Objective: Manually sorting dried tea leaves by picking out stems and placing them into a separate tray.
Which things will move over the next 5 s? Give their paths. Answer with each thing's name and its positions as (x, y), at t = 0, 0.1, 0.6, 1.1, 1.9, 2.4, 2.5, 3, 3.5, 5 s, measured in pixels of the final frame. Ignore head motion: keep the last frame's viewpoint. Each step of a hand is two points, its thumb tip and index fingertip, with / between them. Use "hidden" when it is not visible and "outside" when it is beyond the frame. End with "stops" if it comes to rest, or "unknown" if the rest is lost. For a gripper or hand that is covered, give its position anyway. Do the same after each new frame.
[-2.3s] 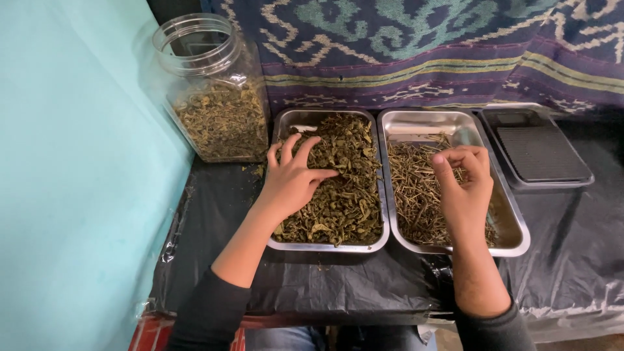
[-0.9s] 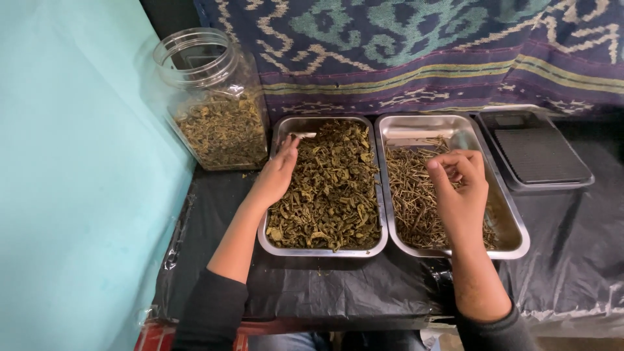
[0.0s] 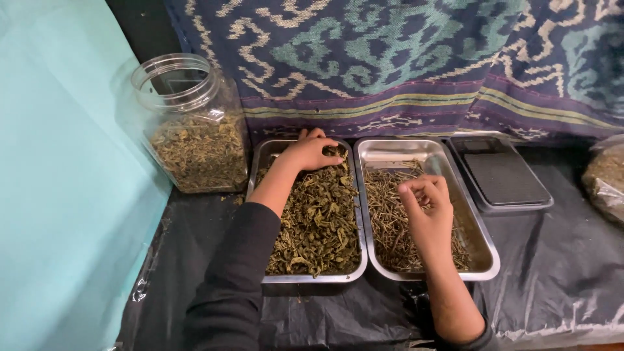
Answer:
left hand: (343, 159)/(336, 147) (344, 160)/(336, 147) (345, 169)/(332, 158) (330, 171)/(325, 155) (315, 176)/(319, 158) (323, 202)/(320, 185) (328, 206)/(323, 189) (319, 226)/(322, 194) (321, 210)/(323, 181) (314, 207)/(326, 212)
right hand: (398, 189)/(400, 190) (397, 188)/(399, 192) (394, 190)/(397, 192) (390, 194)/(395, 191) (391, 194)/(395, 190) (389, 195)/(392, 192) (388, 194)/(391, 192) (387, 195)/(389, 192) (387, 194)/(389, 191) (374, 199)/(376, 193)

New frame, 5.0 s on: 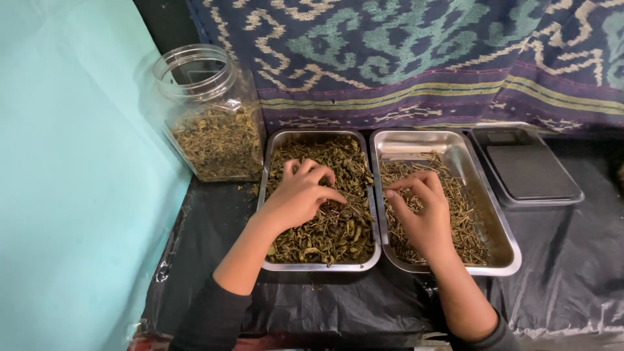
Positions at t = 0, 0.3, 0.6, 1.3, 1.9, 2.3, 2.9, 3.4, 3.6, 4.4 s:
left hand: (327, 199)/(339, 204) (331, 203)/(333, 206) (337, 201)/(329, 201) (339, 197)/(344, 188) (320, 180)/(325, 175) (287, 162)/(291, 148) (307, 176)/(313, 164) (311, 179)/(314, 173) (312, 181)/(314, 174) (314, 184)/(314, 176)
right hand: (388, 192)/(391, 186) (383, 197)/(383, 192) (362, 210)/(365, 200) (392, 195)/(401, 197) (336, 222)/(340, 217) (386, 177)/(386, 176) (337, 219)/(334, 209) (337, 211)/(342, 207) (397, 187)/(403, 179) (344, 224)/(347, 218)

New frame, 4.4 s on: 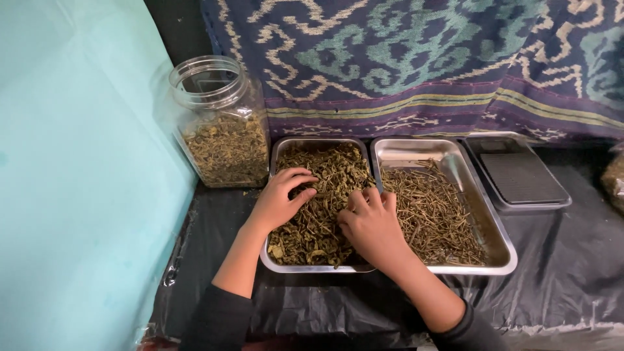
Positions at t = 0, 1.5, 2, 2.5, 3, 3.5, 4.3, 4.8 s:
thin brown tea stem: hidden hidden hidden hidden hidden (327, 231) (342, 213) (395, 185)
right hand: (345, 227)/(349, 221) (329, 227)/(338, 227) (381, 203)/(381, 208) (416, 188)/(424, 188) (331, 241)/(336, 229) (332, 233)/(336, 228) (341, 219)/(342, 212) (396, 194)/(398, 182)

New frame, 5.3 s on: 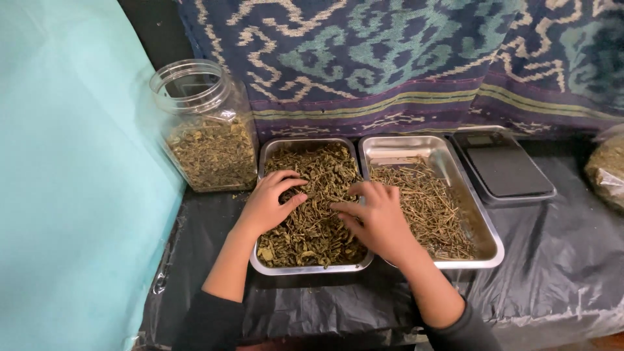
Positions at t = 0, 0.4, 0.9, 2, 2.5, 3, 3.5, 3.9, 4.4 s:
thin pale tea stem: hidden hidden (318, 216) (343, 208) hidden hidden hidden hidden hidden
thin brown tea stem: hidden hidden hidden hidden hidden hidden (334, 207) (347, 200) hidden
right hand: (341, 216)/(335, 208) (327, 224)/(329, 220) (325, 215)/(326, 214) (352, 215)/(355, 210) (395, 189)/(402, 183) (336, 219)/(338, 217) (335, 206)/(332, 205) (351, 200)/(356, 200) (325, 223)/(318, 214)

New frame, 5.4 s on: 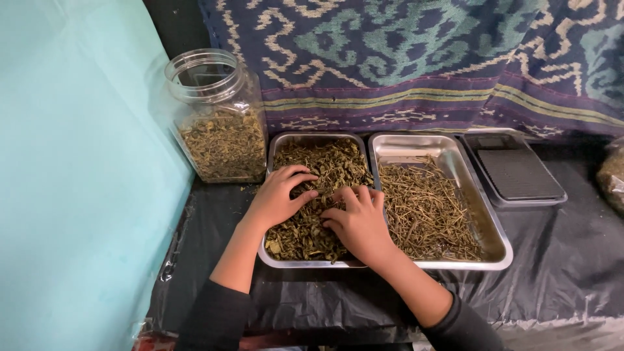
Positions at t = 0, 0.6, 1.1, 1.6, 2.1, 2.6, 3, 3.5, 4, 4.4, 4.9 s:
thin brown tea stem: hidden hidden hidden hidden hidden hidden (325, 226) (332, 215) (413, 179) hidden hidden
left hand: (320, 191)/(316, 179) (321, 191)/(316, 181) (320, 202)/(323, 194) (334, 211)/(331, 205) (323, 229)/(310, 225) (322, 229)/(319, 228) (326, 229)/(318, 229) (338, 220)/(327, 220) (321, 210)/(323, 213) stops
right hand: (327, 226)/(331, 217) (335, 207)/(338, 205) (422, 191)/(430, 171) (341, 215)/(344, 205) (419, 182)/(430, 173) (381, 188)/(387, 177) (371, 191)/(375, 185) (337, 218)/(340, 213) (417, 183)/(422, 182) (412, 186)/(420, 173) (400, 186)/(404, 176)

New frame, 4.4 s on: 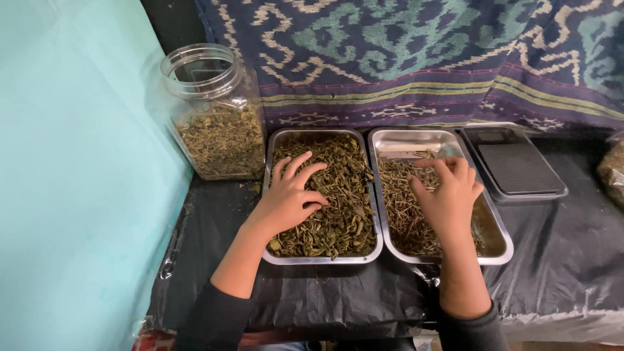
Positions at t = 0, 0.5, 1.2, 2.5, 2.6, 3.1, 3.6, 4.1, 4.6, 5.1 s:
thin brown tea stem: hidden (326, 206) (332, 199) (338, 207) (366, 190) hidden hidden hidden hidden hidden
thin brown tea stem: hidden hidden hidden hidden hidden (328, 203) (342, 202) (401, 182) hidden hidden
thin brown tea stem: hidden hidden hidden hidden hidden hidden hidden hidden (331, 209) (344, 211)
left hand: (321, 207)/(323, 206) (325, 207)/(324, 209) (330, 200)/(327, 200) (334, 209)/(326, 204) (326, 200)/(321, 196) (329, 203)/(323, 204) (340, 203)/(333, 200) (327, 207)/(326, 205) (331, 210)/(327, 208) (344, 210)/(336, 205)
right hand: (413, 182)/(421, 168) (400, 182)/(404, 171) (369, 194)/(373, 193) (346, 210)/(350, 206) (369, 196)/(372, 195) (382, 186)/(393, 182) (350, 205)/(354, 201) (403, 186)/(414, 187) (384, 188)/(390, 189) (346, 212)/(353, 211)

